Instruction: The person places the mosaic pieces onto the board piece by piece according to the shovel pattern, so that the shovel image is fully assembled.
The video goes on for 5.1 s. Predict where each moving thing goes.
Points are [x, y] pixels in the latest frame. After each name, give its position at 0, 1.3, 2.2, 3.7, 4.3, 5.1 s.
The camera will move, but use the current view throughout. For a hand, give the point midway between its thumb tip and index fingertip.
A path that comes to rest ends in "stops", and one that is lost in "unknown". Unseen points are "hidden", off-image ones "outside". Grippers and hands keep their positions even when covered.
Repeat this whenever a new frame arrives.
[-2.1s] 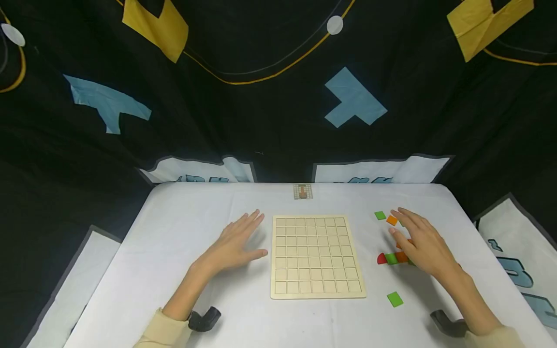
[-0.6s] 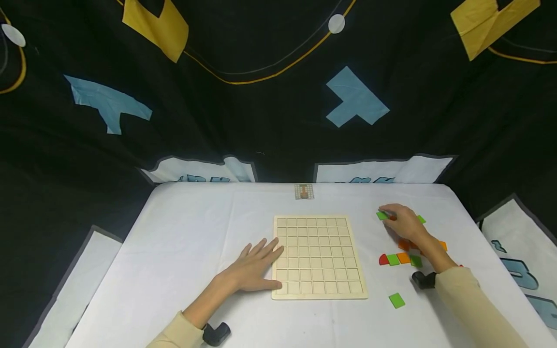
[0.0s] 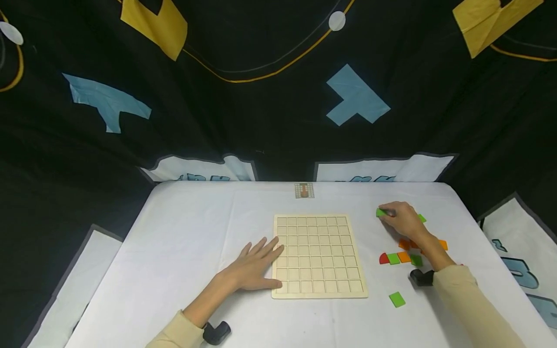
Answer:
green square tile: [381, 213] [325, 218] stops
green square tile: [406, 221] [406, 221] [406, 221] [408, 218] [407, 220] [390, 212]
right hand: [372, 212] [317, 216] [314, 219] [391, 217] [396, 220] [380, 212]

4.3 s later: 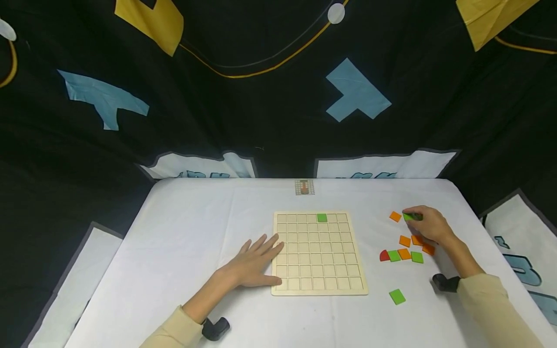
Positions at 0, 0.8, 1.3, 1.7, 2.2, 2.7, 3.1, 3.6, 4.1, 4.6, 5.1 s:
green square tile: [408, 217] [391, 209] [354, 203] [328, 207] [316, 212] [312, 216] stops
right hand: [397, 217] [380, 209] [345, 202] [319, 205] [306, 211] [303, 215] [303, 216] [302, 217] [303, 217] [326, 206] [381, 205]

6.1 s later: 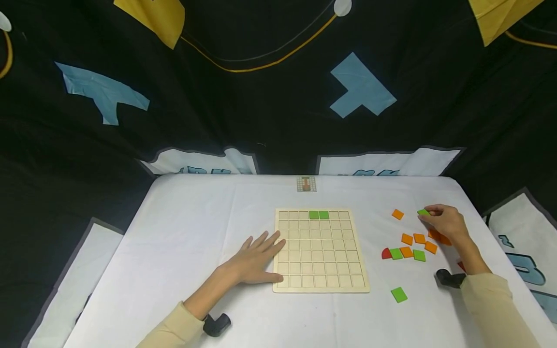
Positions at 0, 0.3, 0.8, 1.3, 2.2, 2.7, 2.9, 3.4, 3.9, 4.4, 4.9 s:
green square tile: [423, 213] [421, 212] [397, 200] [365, 198] [311, 211] [305, 214] stops
right hand: [415, 213] [413, 213] [388, 200] [357, 198] [302, 211] [296, 214] [295, 214] [298, 211] [340, 203] [381, 205] [389, 214]

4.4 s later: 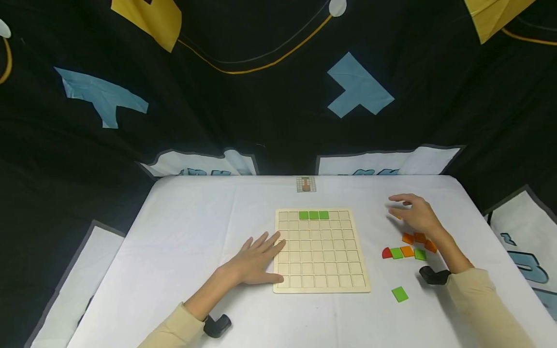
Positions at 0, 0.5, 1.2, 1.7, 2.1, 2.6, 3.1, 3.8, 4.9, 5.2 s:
orange square tile: [398, 213] [398, 213] [375, 207] [336, 207] [319, 219] [316, 223] stops
right hand: [381, 204] [390, 214] [368, 206] [329, 207] [312, 219] [309, 223] [307, 224] [307, 224] [329, 207] [357, 202]

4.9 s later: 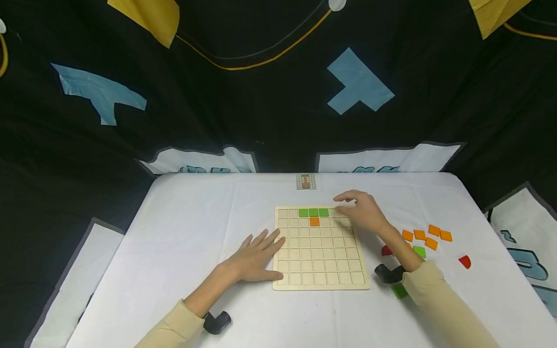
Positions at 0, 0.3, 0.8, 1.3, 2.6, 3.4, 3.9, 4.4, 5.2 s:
orange square tile: [446, 236] [446, 236] [446, 236] [446, 236] [447, 232] [398, 216] [355, 215] [329, 225] [318, 230]
right hand: [329, 204] [357, 199] [408, 204] [439, 227] [438, 233] [390, 216] [348, 215] [321, 225] [310, 230]

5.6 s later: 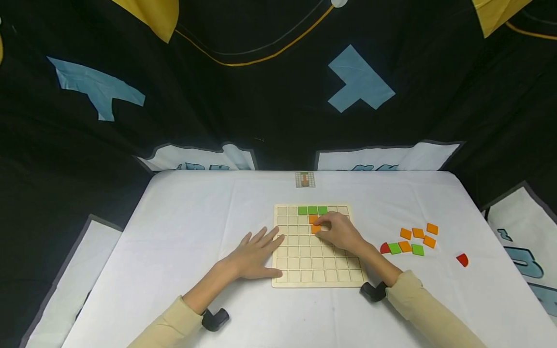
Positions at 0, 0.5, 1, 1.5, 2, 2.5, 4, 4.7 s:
orange square tile: [433, 228] [433, 228] [433, 228] [433, 228] [433, 228] [433, 228] [433, 226] [387, 216]

